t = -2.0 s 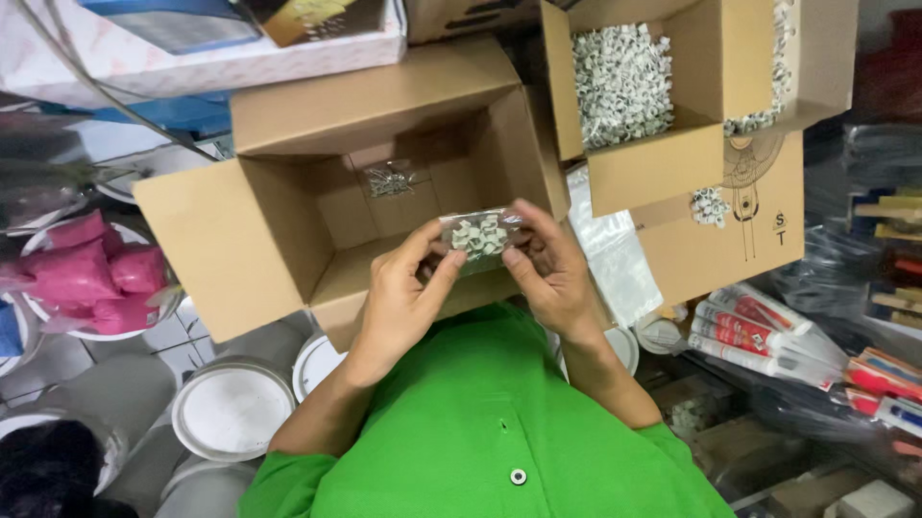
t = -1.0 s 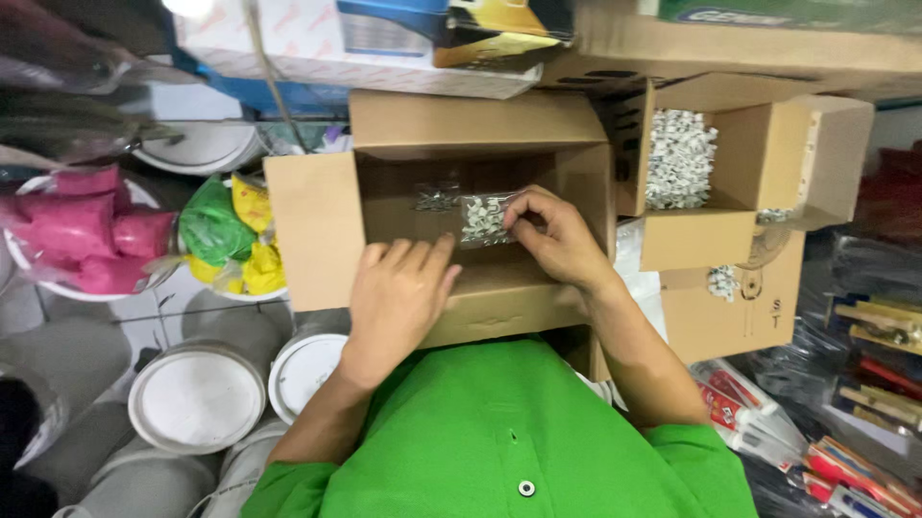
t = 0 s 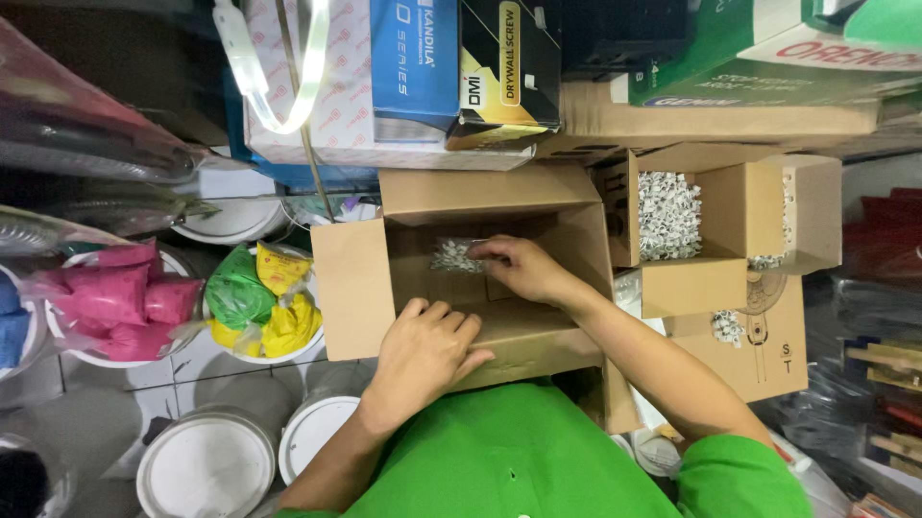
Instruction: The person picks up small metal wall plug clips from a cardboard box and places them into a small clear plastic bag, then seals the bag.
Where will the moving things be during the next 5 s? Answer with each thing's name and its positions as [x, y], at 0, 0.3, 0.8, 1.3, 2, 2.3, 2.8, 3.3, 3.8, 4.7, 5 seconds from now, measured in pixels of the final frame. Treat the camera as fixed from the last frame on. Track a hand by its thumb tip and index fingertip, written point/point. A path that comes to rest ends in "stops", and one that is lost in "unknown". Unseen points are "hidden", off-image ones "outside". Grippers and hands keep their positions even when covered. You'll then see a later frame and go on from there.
left hand: [490, 357]/[465, 336] [488, 362]/[462, 343] [489, 358]/[462, 337] [488, 357]/[462, 336] [548, 410]/[543, 382] [610, 408]/[607, 386] [699, 408]/[704, 380] [661, 391]/[668, 352] [654, 371]/[659, 339] [656, 362]/[657, 339] [657, 361]/[657, 339]
right hand: [486, 266]/[471, 255] [473, 260]/[462, 247] [465, 270]/[443, 247] [504, 283]/[510, 283] [582, 363]/[578, 350] [633, 381]/[631, 370] [722, 372]/[726, 357] [709, 382]/[712, 362] [693, 395]/[699, 381] [672, 403]/[682, 399] [700, 417]/[705, 412]

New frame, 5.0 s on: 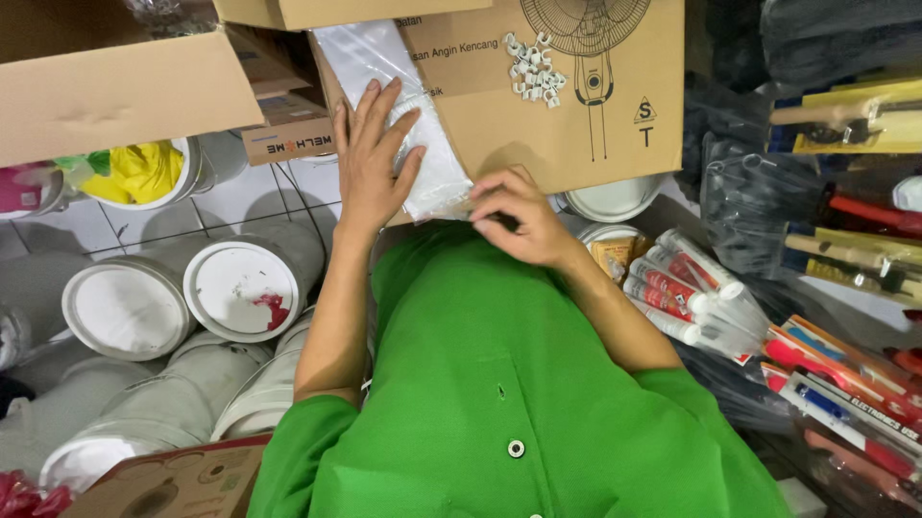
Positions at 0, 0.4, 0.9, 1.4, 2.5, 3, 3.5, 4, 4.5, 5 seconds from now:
small clear plastic bag: [439, 184] [557, 134] [556, 133] [561, 123] [535, 129] [532, 145] [533, 141] [535, 146] [534, 150] [506, 137]
left hand: [422, 148]/[416, 115] [461, 170]/[446, 127] [511, 144]/[512, 139] [517, 139]/[489, 90] [533, 137]/[537, 126] [532, 139]/[534, 114] [537, 174]/[535, 86] [521, 164]/[528, 110] [524, 182]/[542, 137] [495, 167]/[494, 118]
right hand: [482, 221]/[484, 212] [573, 145]/[572, 138] [602, 158]/[607, 145] [578, 153]/[611, 127] [549, 160]/[562, 139] [531, 180]/[543, 162] [526, 187]/[527, 159] [542, 184]/[556, 136] [569, 149]/[570, 132] [552, 116]/[567, 71]

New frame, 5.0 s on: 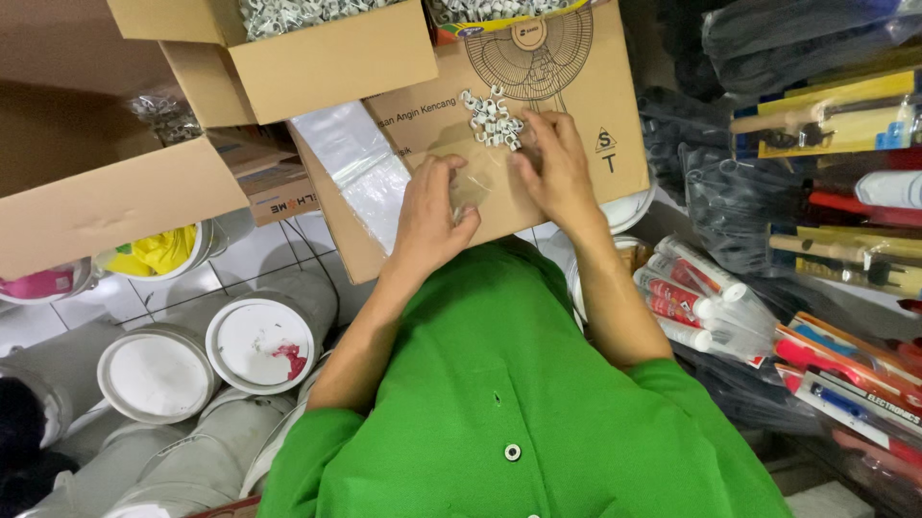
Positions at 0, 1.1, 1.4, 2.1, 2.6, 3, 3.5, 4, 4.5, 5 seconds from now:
small white clip: [514, 144] [520, 147] [524, 150] [493, 184] hidden hidden hidden hidden hidden hidden
small white clip: hidden hidden hidden hidden [512, 135] [526, 137] [520, 162] hidden hidden hidden
right hand: [519, 152]/[526, 110] [527, 154]/[525, 140] [532, 152]/[528, 141] [505, 192]/[497, 175] [520, 156]/[517, 121] [525, 147]/[526, 129] [527, 163]/[531, 151] [537, 138]/[533, 123] [510, 142]/[512, 123] [507, 141]/[510, 126]

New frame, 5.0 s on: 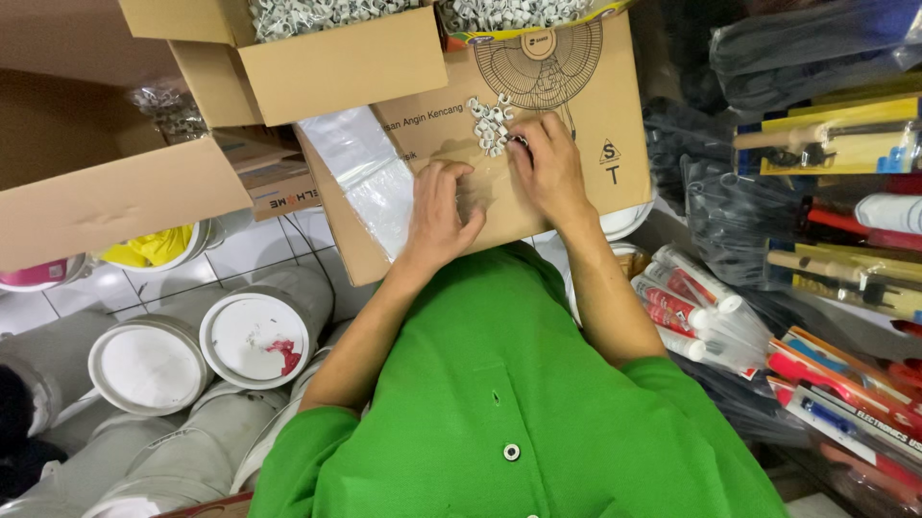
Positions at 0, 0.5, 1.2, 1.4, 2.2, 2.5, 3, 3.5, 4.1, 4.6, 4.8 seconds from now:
small white clip: [511, 138] [529, 153] hidden hidden hidden hidden hidden hidden hidden hidden hidden
small white clip: hidden [510, 113] [510, 113] [509, 113] [530, 153] [525, 167] hidden hidden hidden hidden hidden
small white clip: hidden hidden hidden hidden hidden hidden [500, 114] [508, 122] [512, 131] [527, 154] [508, 173]
right hand: [511, 145]/[515, 130] [528, 162]/[534, 148] [532, 141]/[522, 114] [525, 137]/[515, 96] [526, 162]/[530, 147] [523, 175]/[529, 161] [516, 171]/[513, 161] [525, 141]/[519, 112] [518, 142]/[518, 123] [529, 167]/[535, 153] [514, 184]/[517, 169]

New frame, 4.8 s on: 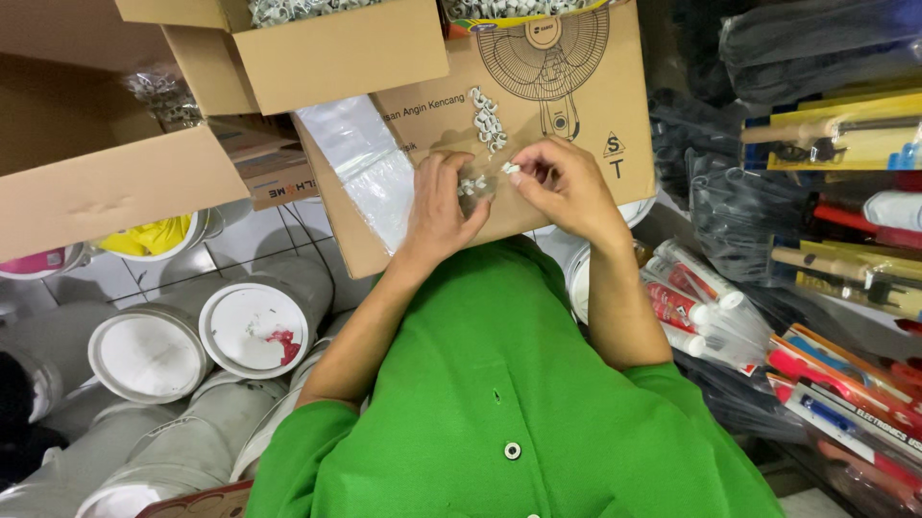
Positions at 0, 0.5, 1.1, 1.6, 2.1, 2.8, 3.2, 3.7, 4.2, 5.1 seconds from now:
small white clip: [510, 168] [485, 178] hidden hidden hidden hidden hidden hidden hidden hidden
small white clip: hidden [499, 144] [505, 145] [520, 143] [509, 160] hidden hidden hidden hidden hidden
right hand: [516, 179]/[519, 164] [528, 156]/[522, 144] [506, 155]/[515, 133] [517, 149]/[519, 135] [513, 167]/[515, 151] [496, 186]/[488, 176] [511, 151]/[509, 120] [503, 145]/[504, 123] [505, 144]/[509, 128] [493, 192]/[482, 173]

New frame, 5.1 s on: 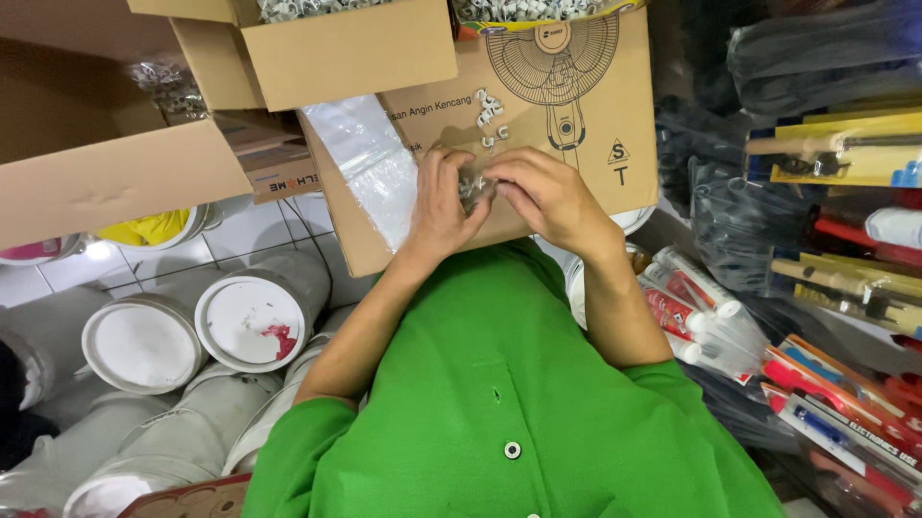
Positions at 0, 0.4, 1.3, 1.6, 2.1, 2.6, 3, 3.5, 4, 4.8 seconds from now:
small clear plastic bag: [474, 183] [475, 182] [475, 181] [476, 180] [489, 179] [511, 196] [500, 175] [499, 188] [494, 191] [497, 178]
small white clip: [503, 132] [503, 132] [505, 168] hidden hidden hidden hidden hidden hidden hidden
left hand: [486, 193]/[467, 155] [487, 192]/[467, 156] [486, 192]/[468, 155] [486, 194]/[469, 154] [491, 219]/[475, 161] [496, 195]/[500, 177] [474, 171]/[471, 166] [473, 193]/[471, 189] [462, 190]/[460, 186] [480, 203]/[479, 172]
right hand: [502, 190]/[492, 171] [529, 152]/[520, 140] [509, 173]/[508, 159] [523, 163]/[520, 150] [502, 198]/[514, 190] [529, 201]/[531, 199] [513, 202]/[549, 144] [517, 197]/[527, 185] [524, 195]/[549, 183] [518, 195]/[518, 166]

